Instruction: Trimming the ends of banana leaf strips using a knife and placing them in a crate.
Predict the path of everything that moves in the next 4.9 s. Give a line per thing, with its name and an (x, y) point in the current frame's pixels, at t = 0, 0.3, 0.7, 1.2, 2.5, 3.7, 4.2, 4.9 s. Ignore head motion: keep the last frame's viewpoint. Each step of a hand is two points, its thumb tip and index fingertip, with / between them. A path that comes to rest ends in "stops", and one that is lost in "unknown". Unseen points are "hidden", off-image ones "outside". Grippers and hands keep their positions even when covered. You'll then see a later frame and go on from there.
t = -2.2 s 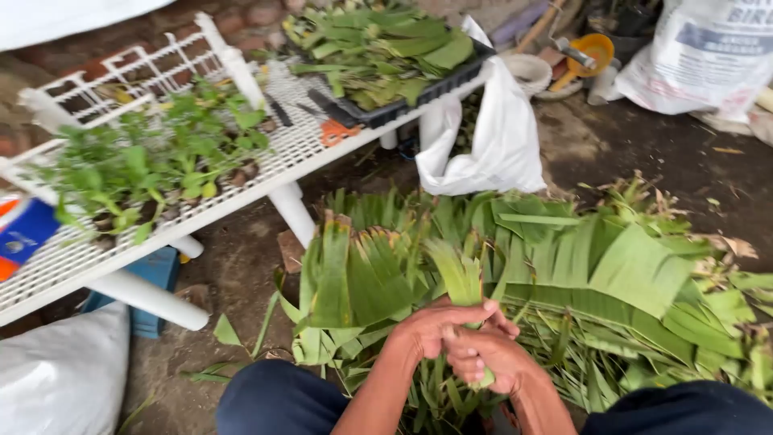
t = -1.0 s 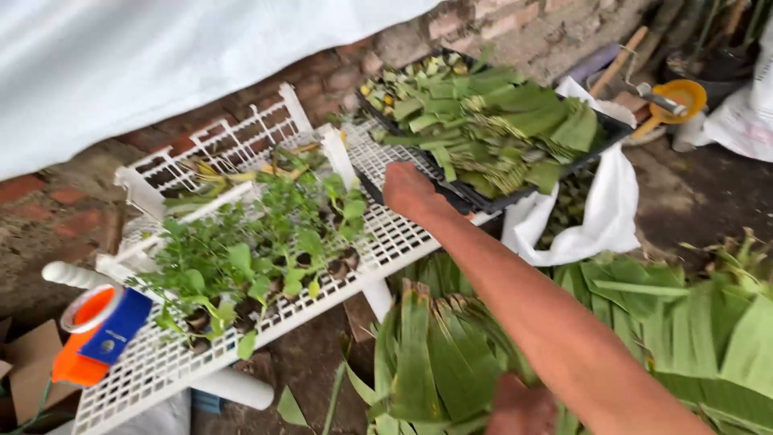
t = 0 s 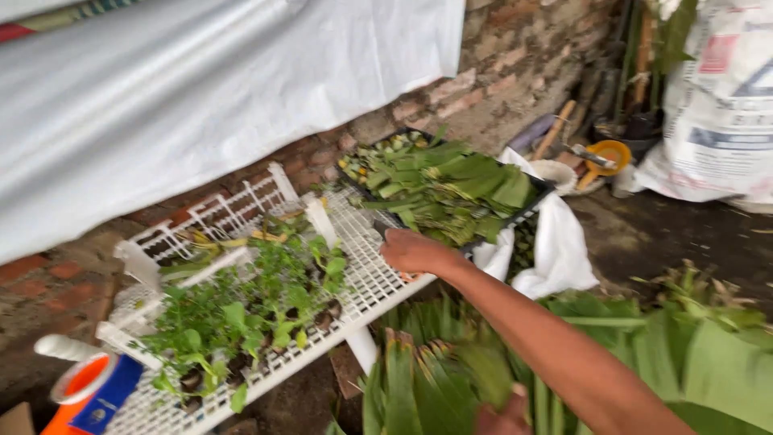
bundle of banana leaf strips: (483, 386) (481, 381) (595, 395) (610, 403) (636, 424) (615, 420) (639, 422) (624, 420)
black-handled knife: (380, 230) (612, 345) outside outside outside outside outside outside
right hand: (385, 251)/(387, 253) (615, 355)/(591, 367) outside outside outside outside outside outside

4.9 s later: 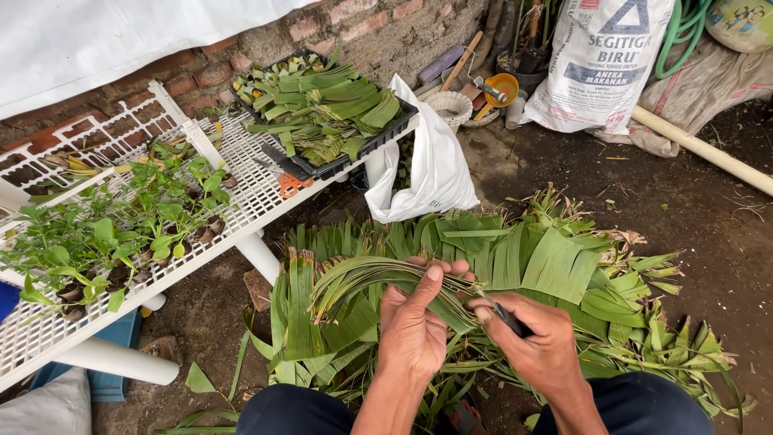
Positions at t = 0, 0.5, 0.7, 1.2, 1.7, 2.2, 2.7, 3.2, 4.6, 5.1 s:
black-handled knife: (495, 307) (470, 294) (478, 298) (491, 288) (501, 279) (495, 279) (497, 278) (483, 294) (498, 284) (494, 282)
left hand: (440, 270)/(435, 265) (438, 274)/(427, 264) (432, 271)/(423, 262) (428, 273)/(419, 262) (424, 278)/(419, 264) (439, 287)/(429, 264) (439, 287)/(435, 265) (410, 277)/(407, 257) (406, 271)/(413, 262) (417, 280)/(421, 258)
right hand: (477, 316)/(473, 300) (465, 305)/(463, 293) (466, 308)/(468, 302) (492, 296)/(466, 309) (479, 303)/(460, 295) (468, 303)/(458, 292) (461, 312)/(469, 301) (497, 303)/(453, 310) (455, 304)/(448, 297) (456, 306)/(451, 306)

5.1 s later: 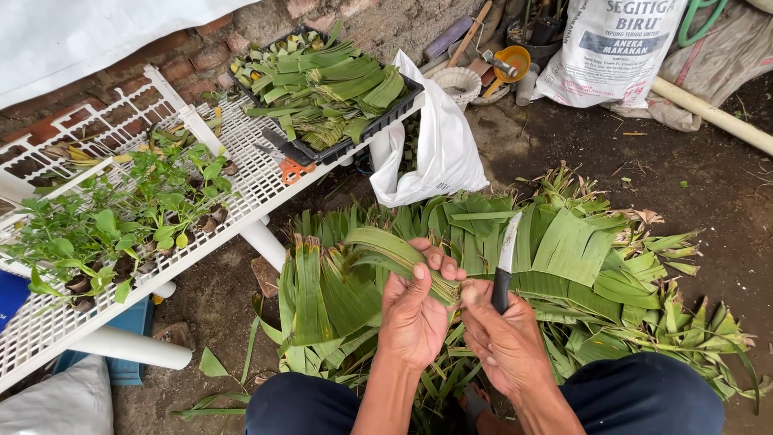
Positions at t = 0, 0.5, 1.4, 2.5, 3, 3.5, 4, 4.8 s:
bundle of banana leaf strips: (401, 256) (407, 252) (398, 260) (390, 269) (384, 274) (383, 268) stops
black-handled knife: (504, 268) (520, 272) (523, 272) (508, 295) (496, 296) (485, 294) (472, 295) (466, 298)
left hand: (422, 268)/(426, 245) (433, 274)/(444, 248) (417, 271)/(416, 246) (412, 262)/(412, 253) (418, 261)/(414, 259) (422, 255)/(415, 257) stops
right hand: (464, 294)/(458, 294) (473, 294)/(467, 292) (472, 293)/(471, 290) (466, 294)/(469, 277) (468, 294)/(471, 278) (466, 291)/(469, 276) (468, 293)/(466, 280) (471, 295)/(465, 283)

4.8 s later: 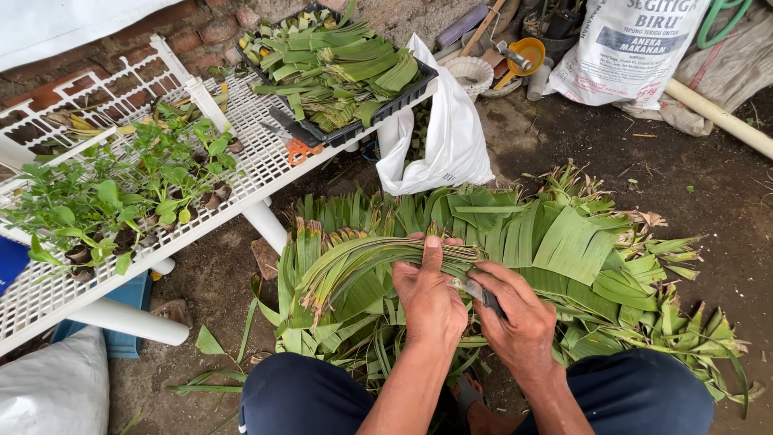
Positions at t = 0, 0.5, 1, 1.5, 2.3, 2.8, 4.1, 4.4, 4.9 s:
bundle of banana leaf strips: (386, 250) (387, 251) (388, 251) (390, 251) (399, 255) (395, 250) (411, 249) (416, 251) (392, 257)
black-handled knife: (473, 289) (471, 305) (475, 304) (486, 273) (491, 275) (490, 270) (546, 280) (500, 272) (500, 295)
left hand: (431, 238)/(424, 240) (428, 237)/(423, 241) (430, 239)/(426, 243) (439, 240)/(427, 247) (445, 244)/(436, 245) (441, 242)/(430, 246) (416, 244)/(419, 231) stops
right hand: (479, 286)/(473, 273) (482, 288)/(468, 273) (474, 289)/(475, 271) (474, 279)/(476, 259) (484, 275)/(481, 269) (478, 271)/(480, 260) (550, 293)/(518, 296) (502, 296)/(488, 294) (474, 286)/(481, 278)

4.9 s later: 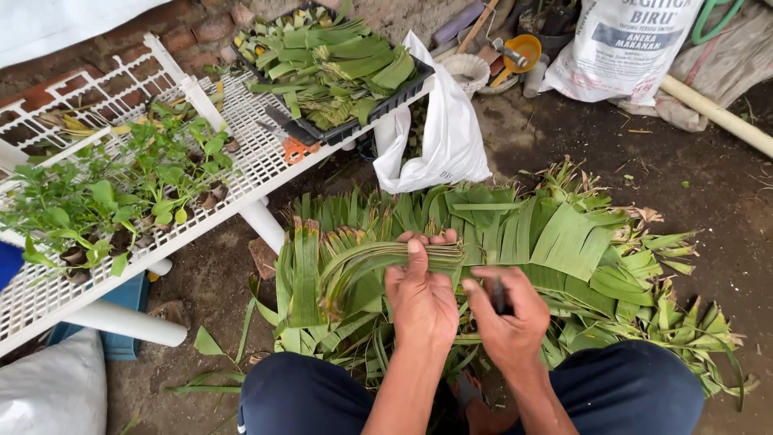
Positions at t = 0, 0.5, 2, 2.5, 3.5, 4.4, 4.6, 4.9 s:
bundle of banana leaf strips: (389, 254) (389, 258) (397, 256) (410, 252) (412, 237) (411, 254) (400, 246) (410, 250)
black-handled knife: (498, 290) (466, 301) (503, 268) (504, 266) (470, 263) (488, 257) (491, 254) (500, 292)
left hand: (416, 243)/(415, 237) (413, 244)/(420, 252) (413, 243)/(413, 240) (422, 245)/(425, 236) (432, 246)/(437, 234) (429, 272)/(433, 240) (424, 261)/(423, 233) (409, 253)/(414, 227)
right hand: (472, 281)/(479, 274) (475, 287)/(461, 275) (484, 280)/(487, 271) (511, 289)/(495, 281) (481, 287)/(478, 287) (469, 280)/(470, 286) (488, 271)/(469, 276) (488, 307)/(475, 306)

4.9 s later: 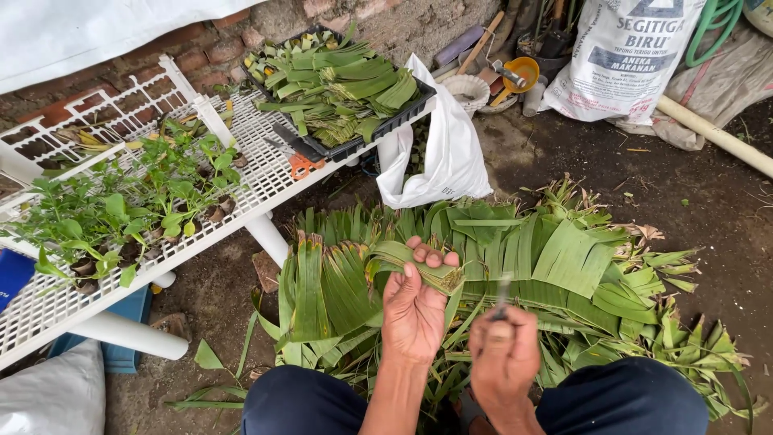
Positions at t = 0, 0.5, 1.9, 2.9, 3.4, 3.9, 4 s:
bundle of banana leaf strips: (413, 262) (414, 255) (403, 258) (403, 263) (388, 271) (421, 271) (421, 272)
black-handled knife: (501, 304) (466, 286) (490, 303) (486, 282) (451, 321) (468, 280) (469, 282)
left hand: (412, 266)/(416, 240) (417, 267)/(424, 241) (411, 258)/(419, 232) (422, 287)/(433, 257) (410, 285)/(418, 280) (429, 344)/(416, 303) (430, 343)/(414, 303)
right hand: (489, 319)/(476, 318) (484, 319)/(470, 325) (471, 310)/(467, 316) (448, 310)/(465, 320) (424, 343)/(440, 349) (428, 302)/(449, 298) (430, 304)/(451, 298)

